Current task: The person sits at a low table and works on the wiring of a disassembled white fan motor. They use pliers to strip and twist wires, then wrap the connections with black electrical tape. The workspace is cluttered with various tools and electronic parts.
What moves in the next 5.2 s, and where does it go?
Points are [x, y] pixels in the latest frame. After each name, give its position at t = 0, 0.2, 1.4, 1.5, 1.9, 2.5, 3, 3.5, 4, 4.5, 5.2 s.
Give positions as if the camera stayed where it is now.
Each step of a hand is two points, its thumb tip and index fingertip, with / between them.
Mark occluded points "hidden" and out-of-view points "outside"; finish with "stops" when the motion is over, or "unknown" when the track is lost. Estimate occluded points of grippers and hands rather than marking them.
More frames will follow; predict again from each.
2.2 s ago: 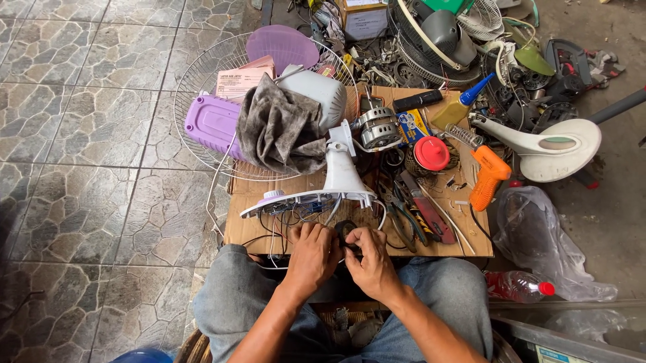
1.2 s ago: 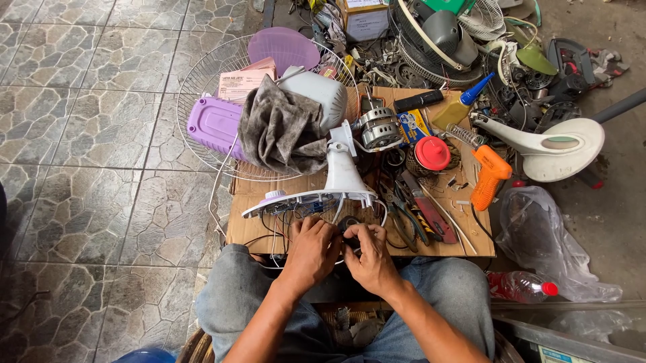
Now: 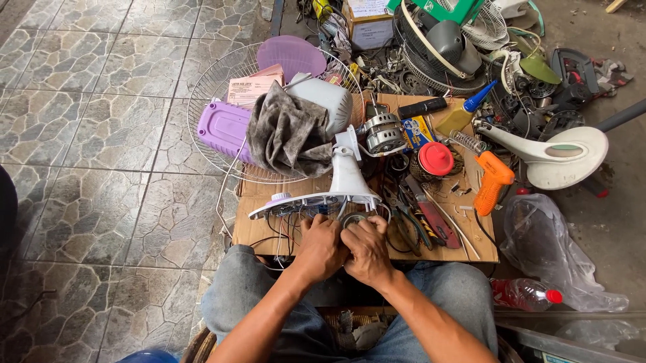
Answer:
fan wires: [340, 222] [339, 222] [333, 226] [333, 226] [333, 224] [331, 229] [327, 237] [327, 237] [328, 237] [327, 236] [318, 238]
left hand: [347, 243]/[338, 242] [345, 244]/[338, 240] [340, 235]/[336, 236] [339, 235]/[335, 237] [333, 227]/[332, 228] [335, 221]/[336, 223] [274, 229]/[276, 222] [272, 234]/[273, 226] [289, 252]/[295, 250] [304, 242]/[299, 238] [314, 240]/[316, 235]
right hand: [351, 248]/[350, 249] [350, 248]/[346, 247] [352, 243]/[353, 232] [353, 242]/[354, 232] [350, 238]/[349, 231] [326, 241]/[331, 233] [344, 240]/[345, 237] [347, 236]/[346, 233] [349, 234]/[347, 231] [350, 231]/[347, 228] [381, 231]/[377, 224]

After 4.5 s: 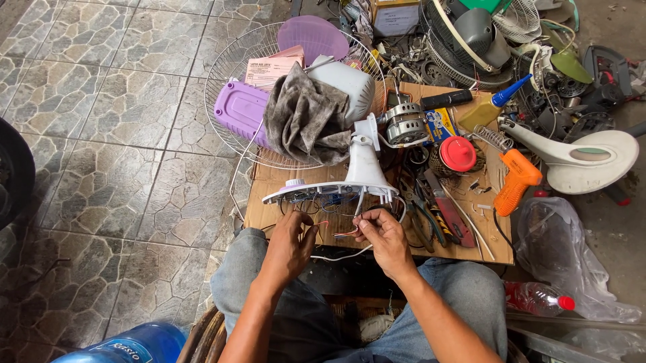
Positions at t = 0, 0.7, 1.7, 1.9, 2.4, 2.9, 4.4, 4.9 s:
red-handled utility knife: [449, 211] [449, 211] [468, 188] [419, 209] [346, 219] [338, 204] [329, 220] [327, 218]
fan wires: [340, 226] [331, 227] [330, 226] [331, 226] [329, 217] [321, 215] stops
left hand: [317, 230]/[312, 225] [327, 228]/[329, 224] [318, 223]/[327, 204] [321, 224]/[331, 207] [326, 227]/[337, 217] [317, 214]/[318, 212] [317, 211]/[319, 213] [314, 208]/[318, 217]
right hand: [363, 222]/[361, 219] [395, 225]/[392, 217] [460, 203]/[470, 188] [398, 222]/[401, 207] [333, 224]/[334, 218] [326, 221]/[333, 200] [325, 223]/[321, 205] [324, 219]/[319, 206]

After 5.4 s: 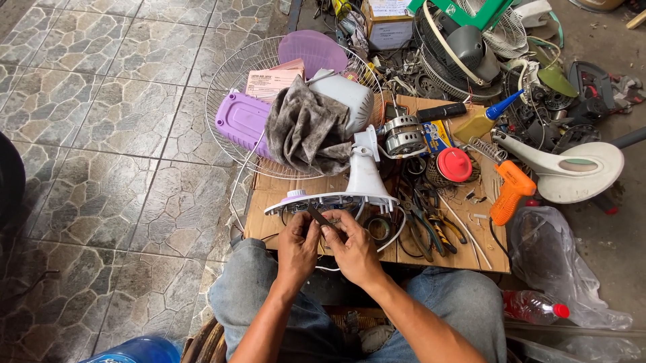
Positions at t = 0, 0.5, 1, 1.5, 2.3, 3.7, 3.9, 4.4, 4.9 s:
red-handled utility knife: [328, 225] [352, 266] [349, 269] [349, 268] [351, 266] [450, 206] stops
fan wires: [319, 224] [323, 222] [322, 222] [322, 222] [321, 223] [336, 242] stops
left hand: [319, 219]/[322, 226] [318, 219]/[322, 221] [324, 222]/[325, 222] [326, 224]/[327, 224] [320, 225]/[324, 220] [320, 235]/[319, 234] stops
right hand: [324, 229]/[321, 215] [334, 227]/[327, 216] [331, 227]/[323, 221] [330, 227]/[322, 221] [324, 229]/[323, 219] [367, 255]/[364, 249] [353, 261]/[352, 260] [345, 254]/[343, 255] [352, 253]/[348, 254]

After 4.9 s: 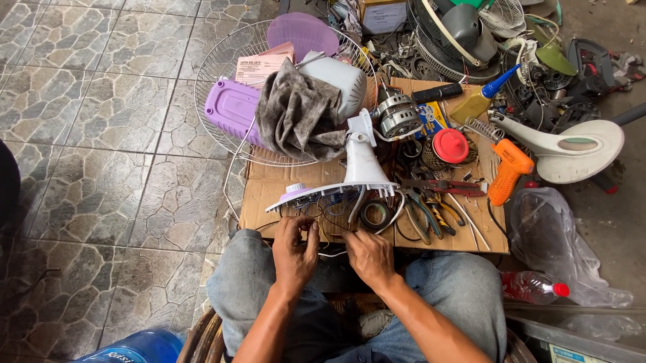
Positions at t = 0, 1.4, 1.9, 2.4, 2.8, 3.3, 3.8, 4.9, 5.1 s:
fan wires: [332, 228] [340, 221] [337, 226] [340, 224] [341, 223] stops
left hand: [314, 222]/[313, 223] [335, 218]/[333, 217] [333, 221]/[331, 221] [341, 224]/[341, 221] stops
right hand: [349, 239]/[345, 240] [351, 220]/[347, 215] [342, 231]/[344, 226] [345, 228]/[343, 224] [346, 228]/[343, 223] [346, 228]/[342, 221] [353, 223]/[344, 221] [353, 227]/[350, 227] [358, 227]/[353, 218]

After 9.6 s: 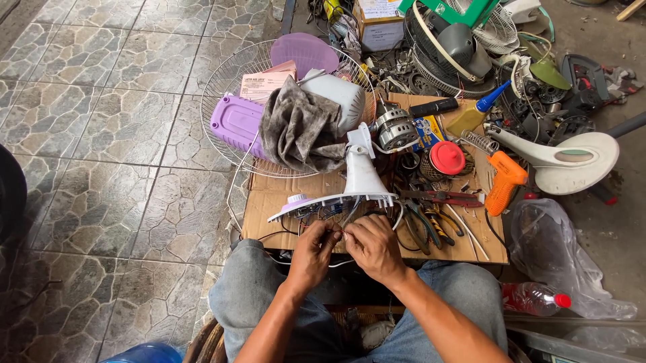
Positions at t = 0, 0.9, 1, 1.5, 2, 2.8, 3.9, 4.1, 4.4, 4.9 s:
black electrical tape roll: [376, 216] [376, 216] [376, 216] [376, 216] [376, 216] [376, 216] [372, 224] [371, 225] [372, 232] [369, 232]
left hand: [339, 231]/[340, 233] [342, 235]/[343, 222] [347, 237]/[343, 225] [339, 231]/[341, 227] [339, 231]/[341, 226] [338, 231]/[338, 230] [336, 232]/[333, 227] [340, 235]/[331, 224] [360, 244]/[361, 231] [361, 245]/[360, 239]
right hand: [346, 234]/[347, 234] [352, 228]/[350, 239] [352, 227]/[349, 240] [356, 223]/[355, 232] [347, 230]/[347, 229] [350, 231]/[353, 231] [373, 242]/[375, 231] [372, 239]/[374, 233] [374, 246]/[373, 239] [372, 252]/[370, 239]

